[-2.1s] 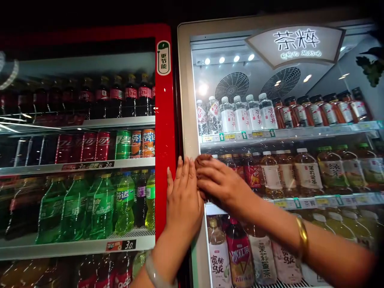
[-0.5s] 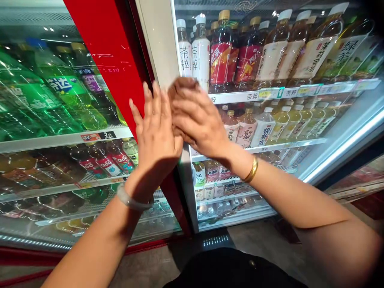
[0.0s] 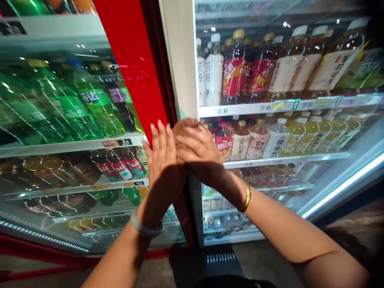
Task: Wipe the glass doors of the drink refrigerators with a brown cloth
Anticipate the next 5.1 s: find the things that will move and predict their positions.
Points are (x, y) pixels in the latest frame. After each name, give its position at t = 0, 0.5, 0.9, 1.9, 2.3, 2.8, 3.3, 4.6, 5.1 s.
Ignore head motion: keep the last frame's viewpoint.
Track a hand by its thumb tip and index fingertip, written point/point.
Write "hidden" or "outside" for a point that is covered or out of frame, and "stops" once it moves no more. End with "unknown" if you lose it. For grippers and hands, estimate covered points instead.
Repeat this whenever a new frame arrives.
brown cloth: (186, 134) (161, 135) (164, 139) outside outside hidden hidden hidden hidden
left hand: (181, 157)/(169, 130) (154, 160)/(136, 128) (162, 166)/(144, 140) (35, 85)/outside outside unknown
right hand: (183, 161)/(176, 156) (158, 157)/(150, 153) (162, 161)/(154, 160) (24, 51)/outside outside unknown

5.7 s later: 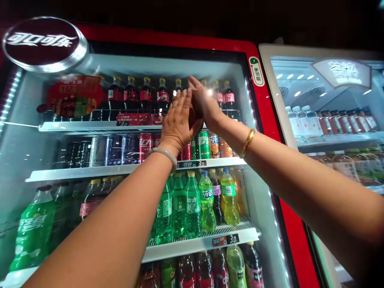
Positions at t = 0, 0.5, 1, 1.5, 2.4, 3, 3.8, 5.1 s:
brown cloth: (194, 112) (180, 105) (175, 113) (156, 105) (135, 112) (131, 118) (104, 124) (59, 156)
left hand: (202, 117)/(189, 91) (182, 117)/(181, 102) (176, 122)/(175, 109) (167, 112)/(155, 104) (137, 123)/(134, 112) (133, 125)/(135, 114) (106, 130)/(110, 122) (64, 168)/(64, 152)
right hand: (195, 85)/(184, 77) (190, 103)/(185, 92) (187, 109)/(180, 101) (181, 115)/(170, 108) (154, 119)/(158, 102) (137, 124)/(135, 109) (136, 131)/(131, 117) (78, 149)/(70, 136)

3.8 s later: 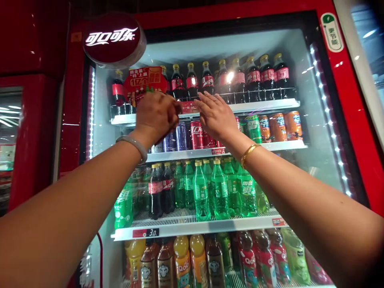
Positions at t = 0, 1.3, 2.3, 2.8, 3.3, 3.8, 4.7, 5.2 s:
brown cloth: (173, 110) (142, 141) (125, 135) (151, 137) (176, 139) (176, 137) (207, 126) (225, 156)
left hand: (175, 116)/(176, 108) (147, 151)/(145, 137) (137, 137)/(129, 128) unknown
right hand: (201, 115)/(194, 101) (156, 134)/(147, 123) (181, 138)/(172, 125) (188, 138)/(179, 123) (191, 135)/(180, 124) (219, 136)/(206, 124) (233, 125)/(222, 112) (223, 139)/(217, 119)

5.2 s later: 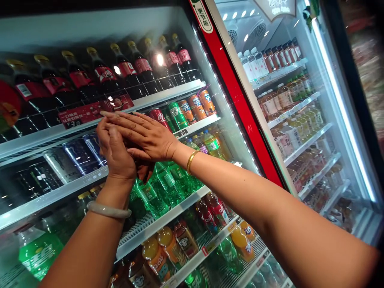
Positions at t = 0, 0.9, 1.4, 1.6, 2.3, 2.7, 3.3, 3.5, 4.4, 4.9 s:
brown cloth: (139, 160) (142, 131) (156, 137) (147, 124) (146, 134) (141, 128) (170, 129) (170, 112) (208, 118) (215, 130)
right hand: (125, 146)/(112, 126) (127, 146)/(124, 138) (146, 134)/(142, 128) (144, 123)/(142, 115) (144, 145)/(139, 137) (140, 138)/(133, 131) (170, 138)/(160, 135) (169, 122)/(162, 115) (205, 126)/(200, 120) (211, 138)/(204, 134)

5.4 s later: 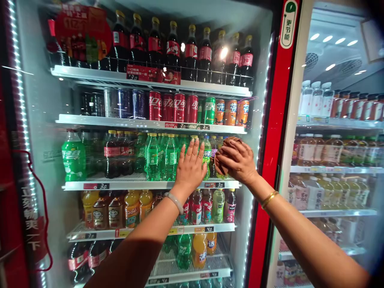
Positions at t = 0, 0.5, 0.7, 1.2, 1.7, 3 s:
brown cloth: (224, 157) (215, 174) (190, 166) (166, 168) (147, 167) (107, 177)
left hand: (204, 163)/(204, 143) (193, 174)/(195, 155) (186, 171)/(184, 151) (155, 174)/(155, 154) (129, 180)/(127, 161) (107, 202)/(101, 184)
right hand: (220, 161)/(215, 155) (213, 176)/(208, 167) (195, 172)/(189, 160) (169, 174)/(159, 163) (143, 177)/(139, 167) (111, 198)/(104, 184)

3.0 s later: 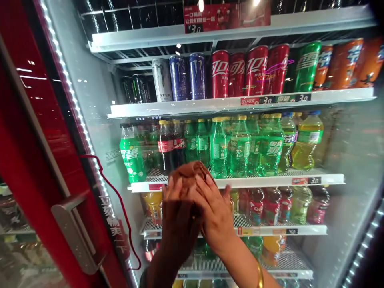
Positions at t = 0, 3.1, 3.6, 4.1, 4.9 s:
brown cloth: (190, 178) (157, 208) (187, 218) (212, 235) (219, 213)
left hand: (197, 210)/(195, 190) (169, 221)/(160, 214) (192, 229)/(190, 227) (209, 238)/(213, 239) (224, 223)/(228, 224)
right hand: (205, 206)/(193, 189) (207, 223)/(201, 210) (221, 220)/(221, 207) (231, 226)/(227, 211) (259, 217)/(267, 204)

